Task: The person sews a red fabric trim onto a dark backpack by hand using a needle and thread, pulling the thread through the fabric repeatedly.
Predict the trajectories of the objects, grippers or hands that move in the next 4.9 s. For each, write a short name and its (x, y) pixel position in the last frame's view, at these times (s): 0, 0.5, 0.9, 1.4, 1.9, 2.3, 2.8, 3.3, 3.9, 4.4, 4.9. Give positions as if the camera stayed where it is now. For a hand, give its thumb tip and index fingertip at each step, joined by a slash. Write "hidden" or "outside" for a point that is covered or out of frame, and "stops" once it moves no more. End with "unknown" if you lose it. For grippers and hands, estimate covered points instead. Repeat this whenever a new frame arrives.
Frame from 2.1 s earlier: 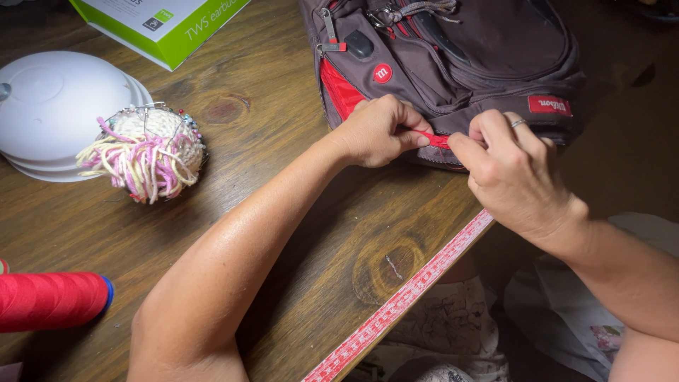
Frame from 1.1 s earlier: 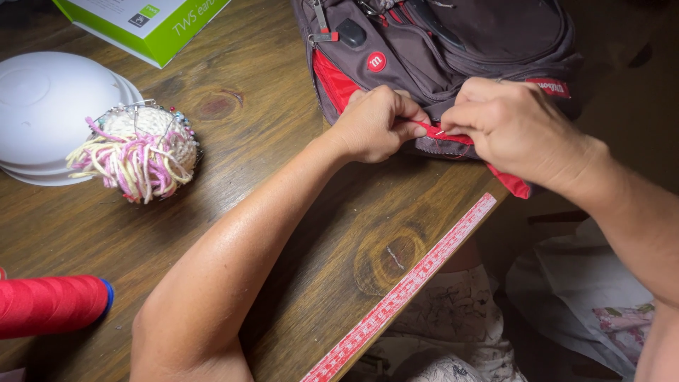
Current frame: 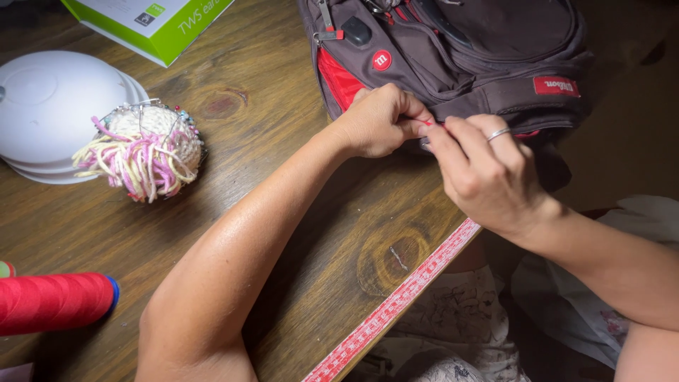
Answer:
sewing needle with thread: (434, 124) (389, 170) (353, 207) (451, 143) (507, 159) (452, 140) (440, 134) (438, 134) (426, 140) (422, 139) (425, 133)
dark backpack with red trim: (446, 57) (451, 42) (448, 44) (442, 47) (445, 51) (444, 50) (442, 54) (441, 52) (442, 51) (441, 53) (447, 29)
right hand: (432, 134)/(430, 128) (432, 127)/(435, 122) (361, 201)/(363, 192) (467, 137)/(462, 140) (519, 155)/(524, 155) (481, 127)/(459, 135) (472, 121)/(450, 135) (464, 120)/(450, 130) (432, 135)/(434, 128) (426, 145)/(451, 119) (429, 145)/(421, 133)

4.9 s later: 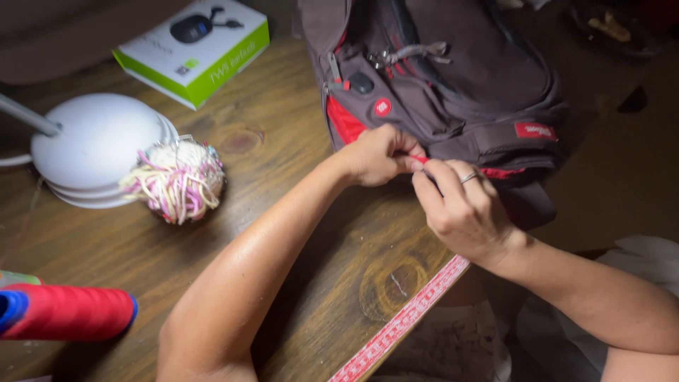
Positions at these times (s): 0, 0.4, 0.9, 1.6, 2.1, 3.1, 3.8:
sewing needle with thread: (418, 170) hidden hidden hidden (359, 241) (446, 194) (430, 177)
dark backpack with red trim: (435, 85) (440, 84) (444, 84) (442, 88) (439, 88) (434, 96) (432, 101)
right hand: (422, 180)/(415, 169) (418, 183)/(416, 183) (416, 189)/(410, 178) (413, 187)/(409, 184) (374, 233)/(356, 219) (457, 181)/(454, 186) (457, 168)/(439, 171)

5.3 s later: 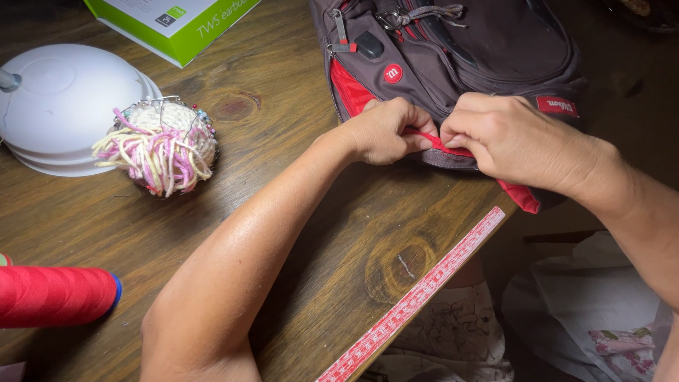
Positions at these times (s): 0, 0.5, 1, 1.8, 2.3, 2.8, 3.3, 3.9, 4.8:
sewing needle with thread: (442, 145) (440, 146) (433, 147) (436, 150) (481, 159) (507, 170) (517, 176) (497, 207) (467, 256)
dark backpack with red trim: (450, 64) (449, 61) (450, 62) (455, 59) (482, 57) (503, 54) (520, 55) (503, 52) (496, 60)
left hand: (431, 146)/(433, 147) (430, 146)/(430, 147) (430, 144)/(431, 146) (434, 146)/(434, 143) (465, 157)/(464, 146) (483, 162)/(483, 156) (487, 166)/(486, 160) (474, 166)/(484, 167) (476, 169)/(476, 165)
right hand: (460, 134)/(453, 143) (446, 137)/(445, 140) (438, 145)/(440, 134) (446, 134)/(455, 138) (480, 166)/(490, 142) (506, 172)/(517, 150) (511, 177)/(528, 161) (510, 189)/(504, 179) (478, 255)/(467, 241)

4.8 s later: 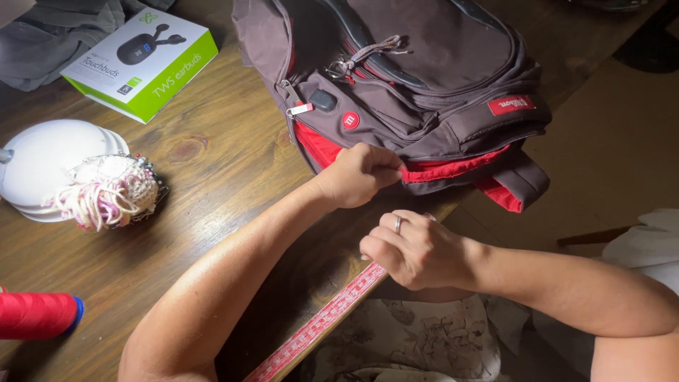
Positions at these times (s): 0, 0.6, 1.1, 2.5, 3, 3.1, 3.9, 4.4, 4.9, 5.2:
sewing needle with thread: (362, 258) (431, 177) (430, 168) (419, 173) (419, 169) (415, 170) (418, 169) (436, 180) (411, 175) (408, 173)
dark backpack with red trim: (399, 74) (393, 84) (387, 87) (381, 97) (382, 93) (382, 92) (387, 93) (388, 91) (383, 93) (383, 95)
left hand: (400, 176)/(405, 171) (391, 181)/(398, 162) (392, 169)/(396, 174) (392, 181)/(395, 166) (391, 181)/(395, 165) (391, 181)/(392, 163) (396, 173)/(398, 164) (386, 172)/(399, 161) (388, 176)/(398, 160) (390, 171)/(401, 164)
right hand: (368, 256)/(366, 244) (460, 171)/(461, 169) (440, 156)/(445, 155) (402, 173)/(406, 159) (398, 170)/(405, 158) (408, 167)/(405, 162) (409, 165)/(405, 159) (444, 175)/(451, 151) (415, 173)/(415, 175) (415, 169)/(413, 171)

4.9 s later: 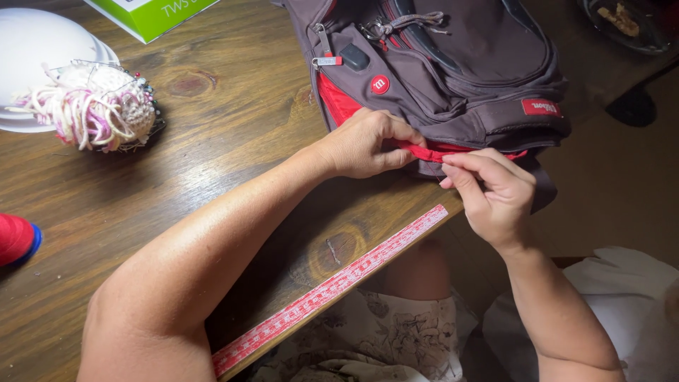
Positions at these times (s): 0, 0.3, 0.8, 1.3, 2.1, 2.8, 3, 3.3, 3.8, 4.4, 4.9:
sewing needle with thread: (442, 161) (439, 159) (437, 160) (432, 153) (432, 156) (428, 155) (427, 155) stops
left hand: (414, 158)/(427, 144) (418, 154)/(429, 149) (418, 160)/(425, 149) (420, 160)/(425, 151) (418, 158)/(422, 150) (415, 161)/(421, 149) (419, 153)/(421, 152) (416, 154)/(422, 152) (417, 154)/(421, 152) (412, 157)/(421, 155) (411, 160)/(421, 158)
right hand: (447, 161)/(447, 163) (447, 156)/(445, 157) (446, 155)/(441, 155) (441, 147)/(439, 149) (443, 143)/(443, 153) (460, 140)/(444, 157) (460, 137)/(444, 159) (455, 137)/(442, 157) (451, 144)/(451, 163) (430, 153)/(434, 153) (428, 159)/(431, 155)

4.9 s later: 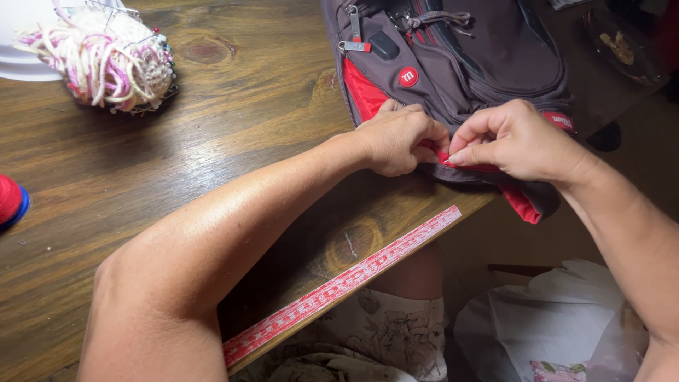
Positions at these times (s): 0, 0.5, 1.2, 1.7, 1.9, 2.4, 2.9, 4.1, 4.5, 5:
sewing needle with thread: (447, 160) (453, 159) (449, 160) (449, 158) (450, 160) (460, 153) (449, 158) (448, 151) (446, 151) hidden
left hand: (432, 160)/(441, 159) (435, 158)/(444, 156) (430, 159)/(441, 157) (433, 159)/(443, 156) (431, 161)/(432, 159) (436, 157)/(443, 155) (439, 153)/(444, 155) (449, 147)/(451, 145) (445, 145)/(450, 147) (434, 146)/(446, 147)
right hand: (451, 161)/(453, 157) (464, 153)/(460, 153) (457, 153)/(455, 153) (461, 149)/(460, 156) (456, 157)/(453, 157) (474, 142)/(481, 148) (465, 145)/(471, 146) (450, 153)/(455, 142) (450, 154)/(446, 155) (421, 190)/(409, 182)

